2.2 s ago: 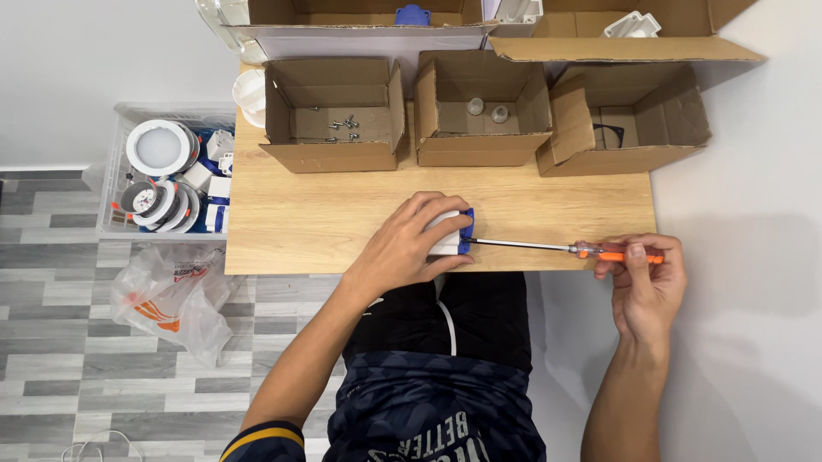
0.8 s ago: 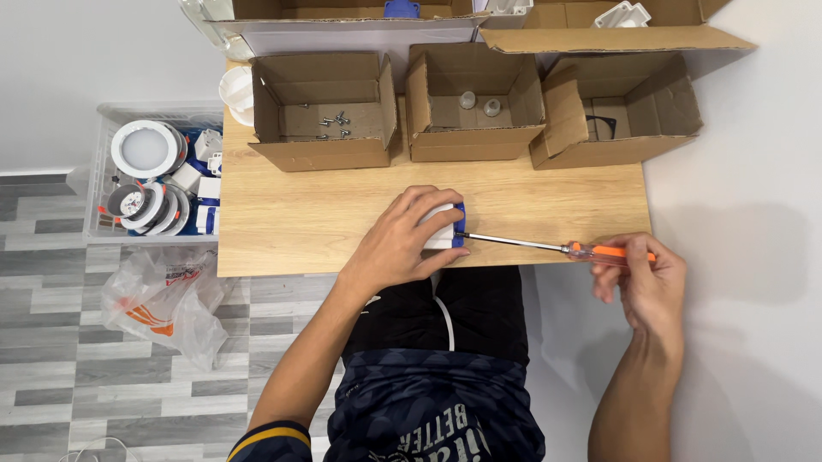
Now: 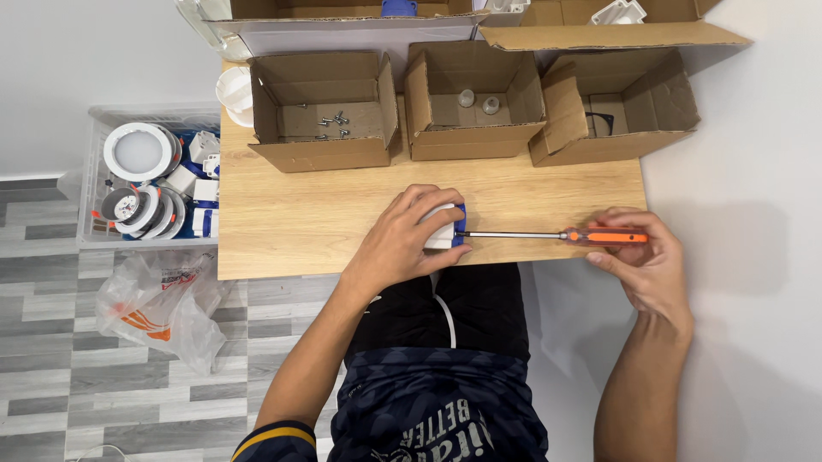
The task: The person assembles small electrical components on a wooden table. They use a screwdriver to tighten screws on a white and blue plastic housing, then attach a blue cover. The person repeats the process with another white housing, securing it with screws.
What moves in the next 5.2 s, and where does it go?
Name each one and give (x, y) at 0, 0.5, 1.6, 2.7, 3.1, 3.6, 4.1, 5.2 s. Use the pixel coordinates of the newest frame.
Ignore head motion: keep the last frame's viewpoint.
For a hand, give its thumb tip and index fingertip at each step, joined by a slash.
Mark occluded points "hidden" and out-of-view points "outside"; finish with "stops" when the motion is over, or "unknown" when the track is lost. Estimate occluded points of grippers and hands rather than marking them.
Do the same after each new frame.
right hand: (590, 259)/(610, 227) (609, 235)/(611, 230) (606, 249)/(620, 233) (602, 253)/(619, 224) (606, 244)/(604, 239) (604, 242)/(594, 219) (606, 251)/(618, 238) (610, 223)/(606, 226)

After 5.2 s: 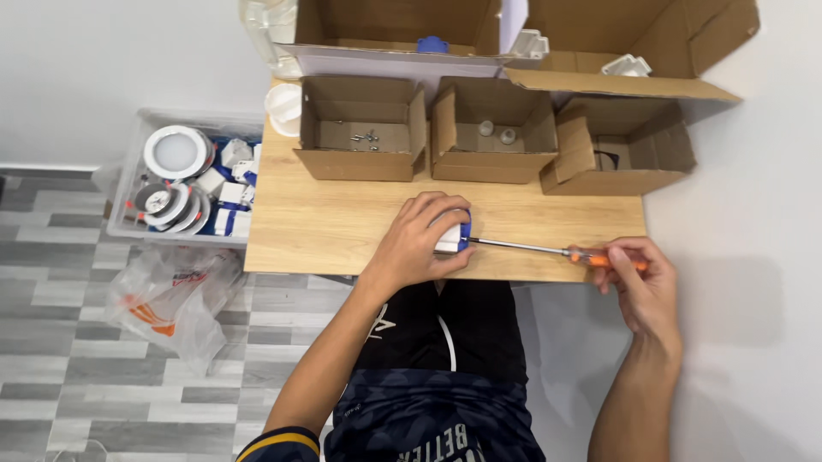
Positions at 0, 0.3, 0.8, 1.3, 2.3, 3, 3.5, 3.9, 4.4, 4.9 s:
orange-handled screwdriver: (566, 253) (564, 256) (577, 244) (561, 224) (563, 212) (565, 216) (566, 224) (564, 230) (560, 235) (558, 236)
white housing with blue cover: (448, 232) (447, 229) (447, 225) (447, 220) (447, 220) (446, 216) (452, 205) stops
small metal screw: (466, 239) (464, 237) (474, 226) (467, 206) hidden hidden hidden hidden hidden hidden
left hand: (475, 248)/(467, 222) (473, 244)/(466, 218) (475, 242)/(468, 209) (454, 208)/(456, 205) (428, 210)/(423, 178) (447, 240)/(462, 199) (467, 227)/(473, 202) (468, 224)/(476, 201) (468, 220)/(472, 200) (462, 218)/(468, 199)
right hand: (614, 251)/(610, 253) (606, 273)/(616, 246) (622, 259)/(628, 247) (605, 234)/(607, 220) (614, 215)/(610, 209) (624, 210)/(621, 204) (622, 214)/(622, 210) (615, 217)/(613, 216) (608, 222)/(607, 235) (595, 248)/(603, 245)

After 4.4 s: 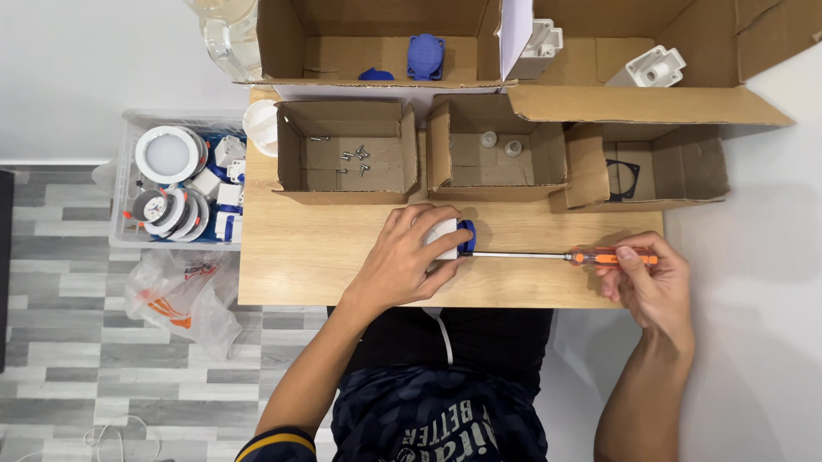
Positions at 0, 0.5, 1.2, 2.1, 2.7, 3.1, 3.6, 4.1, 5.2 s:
right hand: (621, 247)/(620, 259) (605, 272)/(615, 273) (613, 268)/(625, 254) (608, 266)/(617, 250) (611, 259)/(614, 252) (601, 271)/(621, 228) (615, 271)/(633, 253) (615, 254)/(609, 253) (610, 270)/(625, 257)

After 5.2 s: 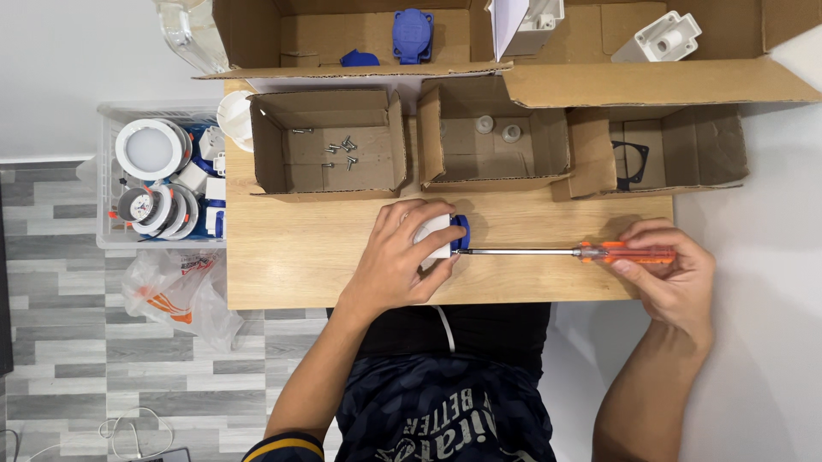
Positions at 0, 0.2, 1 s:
right hand: (616, 261)/(632, 247) (619, 264)/(638, 231) (625, 245)/(606, 233)

